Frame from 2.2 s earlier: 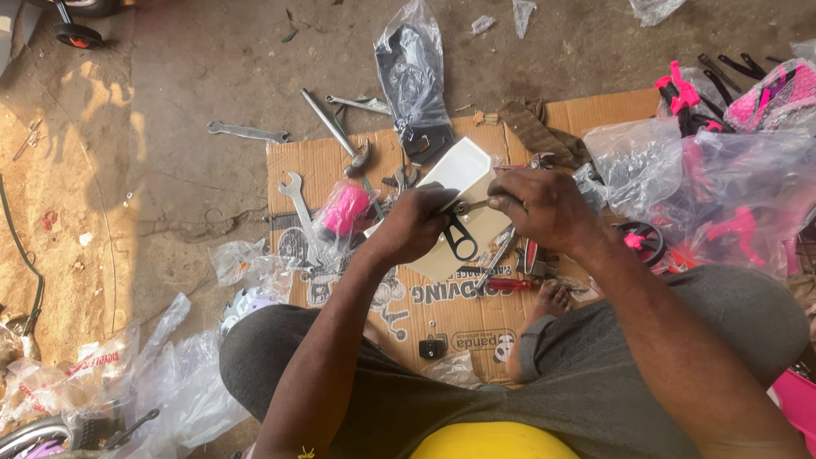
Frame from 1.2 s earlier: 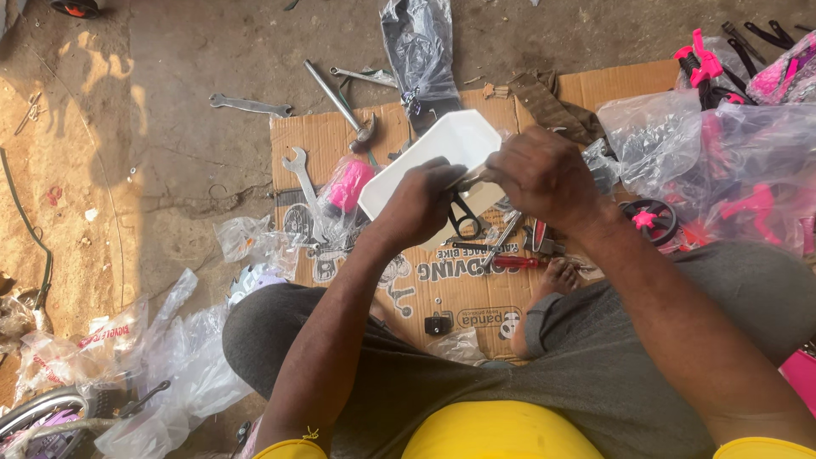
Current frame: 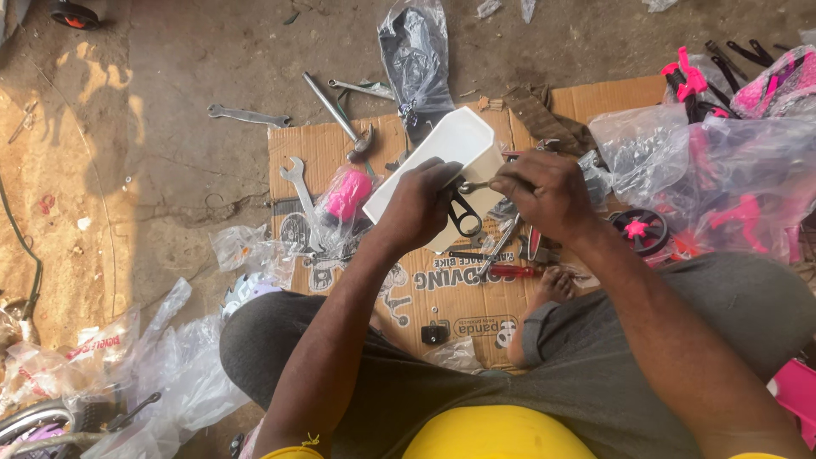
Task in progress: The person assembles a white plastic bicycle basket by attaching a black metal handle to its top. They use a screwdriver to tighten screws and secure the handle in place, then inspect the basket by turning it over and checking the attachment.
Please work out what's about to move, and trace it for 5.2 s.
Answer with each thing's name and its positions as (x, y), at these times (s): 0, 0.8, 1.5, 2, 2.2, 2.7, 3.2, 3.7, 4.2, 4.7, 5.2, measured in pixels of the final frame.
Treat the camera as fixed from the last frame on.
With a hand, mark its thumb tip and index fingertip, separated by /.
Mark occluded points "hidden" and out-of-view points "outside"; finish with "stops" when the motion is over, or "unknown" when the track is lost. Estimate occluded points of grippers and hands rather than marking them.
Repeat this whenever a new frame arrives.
white plastic basket with black bracket: (441, 173) (460, 171) (451, 233) (454, 245) (446, 235) (492, 207) (505, 204) (479, 179) (472, 194) (514, 197) (510, 190)
small silver wrench: (482, 186) (501, 183) (492, 241) (484, 255) (492, 244) (512, 230) (522, 221) (521, 183) (493, 217) (543, 201) (527, 199)
left hand: (450, 185)/(462, 175) (478, 190)/(494, 173) (465, 246)/(477, 232) (451, 264)/(465, 246) (457, 251)/(475, 233) (485, 229)/(499, 207) (511, 219)/(525, 195) (485, 197)/(501, 176) (477, 217)/(492, 193) (514, 219)/(524, 196) (504, 213)/(518, 189)
right hand: (492, 185)/(501, 179) (507, 173)/(520, 168) (497, 238)/(514, 230) (489, 262)/(490, 264) (509, 241)/(522, 235) (523, 229)/(526, 228) (533, 214)/(528, 222) (527, 180)/(540, 172) (506, 210)/(502, 217) (557, 195)/(573, 184) (540, 191)/(543, 193)

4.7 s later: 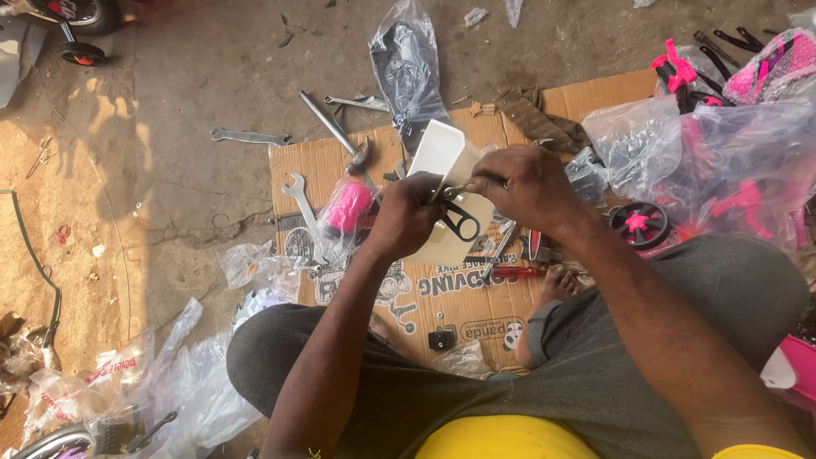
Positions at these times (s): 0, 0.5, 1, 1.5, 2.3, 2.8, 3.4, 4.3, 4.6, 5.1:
white plastic basket with black bracket: (445, 189) (443, 184) (438, 207) (444, 224) (451, 225) (427, 214) (434, 198) (352, 213) (369, 189) (369, 186)
small silver wrench: (460, 190) (459, 190) (442, 206) (455, 204) (437, 198) (428, 195) (433, 189) (441, 284) (436, 294) (436, 294)
left hand: (446, 205)/(453, 187) (438, 201)/(448, 182) (428, 151)/(433, 179) (459, 161)/(457, 193) (450, 174)/(450, 194) (423, 154)/(419, 174) (424, 135)/(427, 153) (375, 196)/(367, 177) (380, 196)/(361, 177) (398, 199)/(387, 188)
right hand: (469, 184)/(481, 175) (466, 183)/(471, 184) (446, 207)/(448, 205) (461, 196)/(473, 179) (454, 200)/(462, 181) (441, 177)/(456, 171) (447, 167)/(458, 171) (463, 266)/(447, 261) (440, 235)/(431, 220) (441, 235)/(427, 229)

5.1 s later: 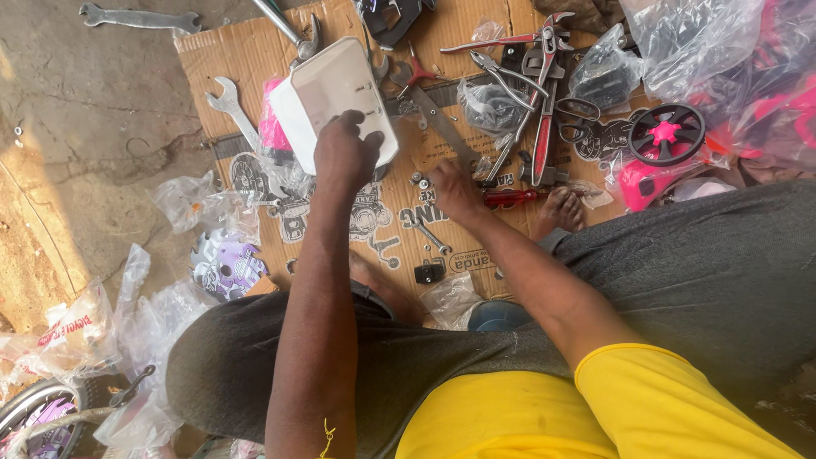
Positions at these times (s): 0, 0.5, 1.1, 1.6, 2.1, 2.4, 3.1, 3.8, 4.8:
small silver screw with washer: (422, 182) (417, 182) (493, 92) (466, 136) (431, 145) (392, 116) (413, 110) (440, 101) (421, 121)
left hand: (378, 137)/(360, 120) (388, 151)/(376, 130) (493, 121)/(486, 92) (462, 140)/(463, 124) (433, 168)/(424, 140) (391, 117)/(378, 97) (371, 123)/(357, 110) (438, 117)/(446, 126) (414, 132)/(409, 130)
right hand: (437, 178)/(419, 170) (424, 183)/(417, 178) (520, 96)/(506, 87) (487, 148)/(474, 135) (434, 133)/(422, 144) (427, 134)/(434, 130) (398, 89)/(394, 76) (453, 118)/(449, 111) (465, 193)/(464, 184)

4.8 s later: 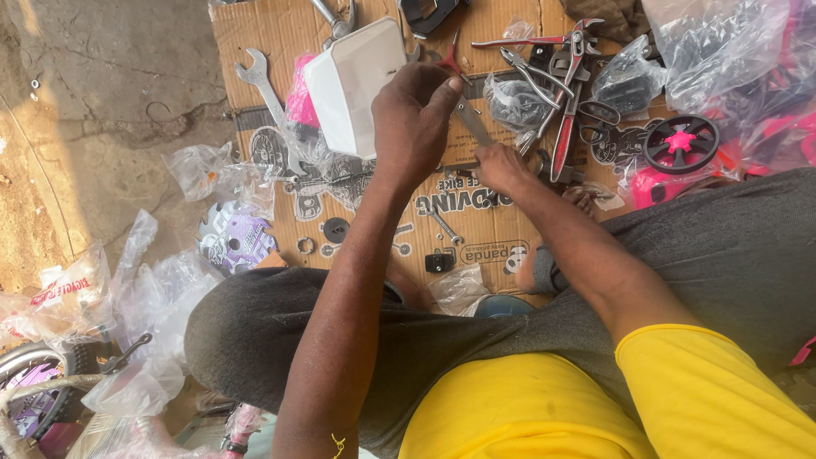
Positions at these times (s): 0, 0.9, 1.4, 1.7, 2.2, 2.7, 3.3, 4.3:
small silver screw with washer: (456, 77) (537, 104) (547, 81) (542, 71) (541, 77) (598, 79) (594, 107) (540, 107)
left hand: (453, 80)/(446, 81) (523, 125)/(527, 103) (526, 101)/(540, 85) (532, 77)/(547, 56) (533, 79)/(548, 63) (584, 80)/(598, 66) (583, 106)/(597, 95) (534, 114)/(547, 117)
right hand: (478, 169)/(477, 162) (546, 114)/(530, 116) (561, 84)/(545, 86) (570, 65)/(548, 54) (570, 73)/(550, 56) (629, 79)/(610, 55) (628, 84)/(599, 87) (546, 123)/(549, 104)

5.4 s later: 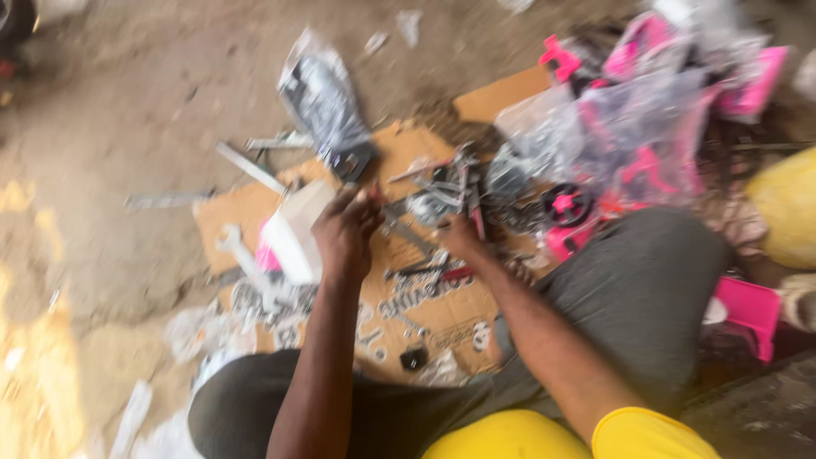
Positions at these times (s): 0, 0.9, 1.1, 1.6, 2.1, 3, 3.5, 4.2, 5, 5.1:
white plastic basket with black bracket: (301, 232) (342, 175) (394, 169) (424, 166) (447, 134) (430, 139) (387, 197) (389, 287) (400, 277) (399, 278)
red-handled screwdriver: (451, 277) (451, 277) (451, 277) (451, 277) (451, 277) (451, 277) hidden hidden hidden (468, 182)
left hand: (358, 198)/(362, 191) (313, 196)/(313, 188) (350, 184)/(352, 182) (409, 177)/(410, 175) (356, 185)/(358, 184) (349, 187)/(356, 195) (353, 237)/(353, 240) (346, 263)/(340, 262) (367, 249)/(364, 252) (376, 251)/(364, 253)
right hand: (425, 227)/(434, 217) (372, 192)/(370, 175) (437, 187)/(437, 148) (484, 197)/(479, 175) (488, 188)/(490, 181) (464, 188)/(468, 173) (418, 232)/(417, 229) (449, 264)/(448, 258) (475, 163)/(479, 155) (487, 161)/(489, 154)

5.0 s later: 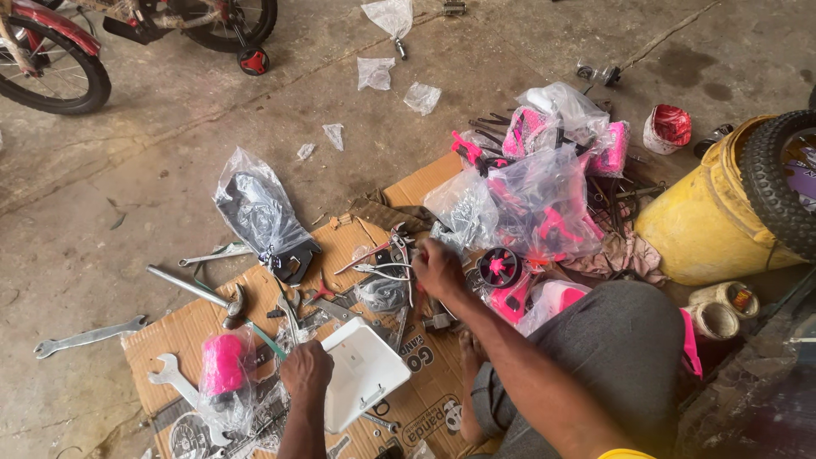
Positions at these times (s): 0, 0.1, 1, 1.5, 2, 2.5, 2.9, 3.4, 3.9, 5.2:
white plastic basket with black bracket: (361, 374) (360, 375) (373, 342) (378, 346) (383, 341) (387, 344) (394, 345) (395, 346) stops
red-handled screwdriver: hidden (409, 268) (390, 328) (395, 335) (400, 342) (404, 348) (404, 350) (402, 349) (403, 350) (395, 350)
left hand: (320, 352)/(318, 356) (330, 352)/(317, 356) (344, 336)/(337, 342) (358, 335)/(341, 348) (356, 330)/(349, 341) (350, 340)/(347, 343) (352, 335)/(350, 339) (355, 336)/(352, 342) (354, 334)/(352, 339) (370, 342)/(369, 345)
right hand: (411, 249)/(414, 241) (422, 246)/(423, 239) (410, 300)/(403, 302) (388, 332)/(397, 321) (398, 352)/(398, 347) (416, 355)/(415, 347) (415, 359)/(416, 349) (414, 363)/(416, 350) (414, 363)/(416, 350) (398, 360)/(399, 354)

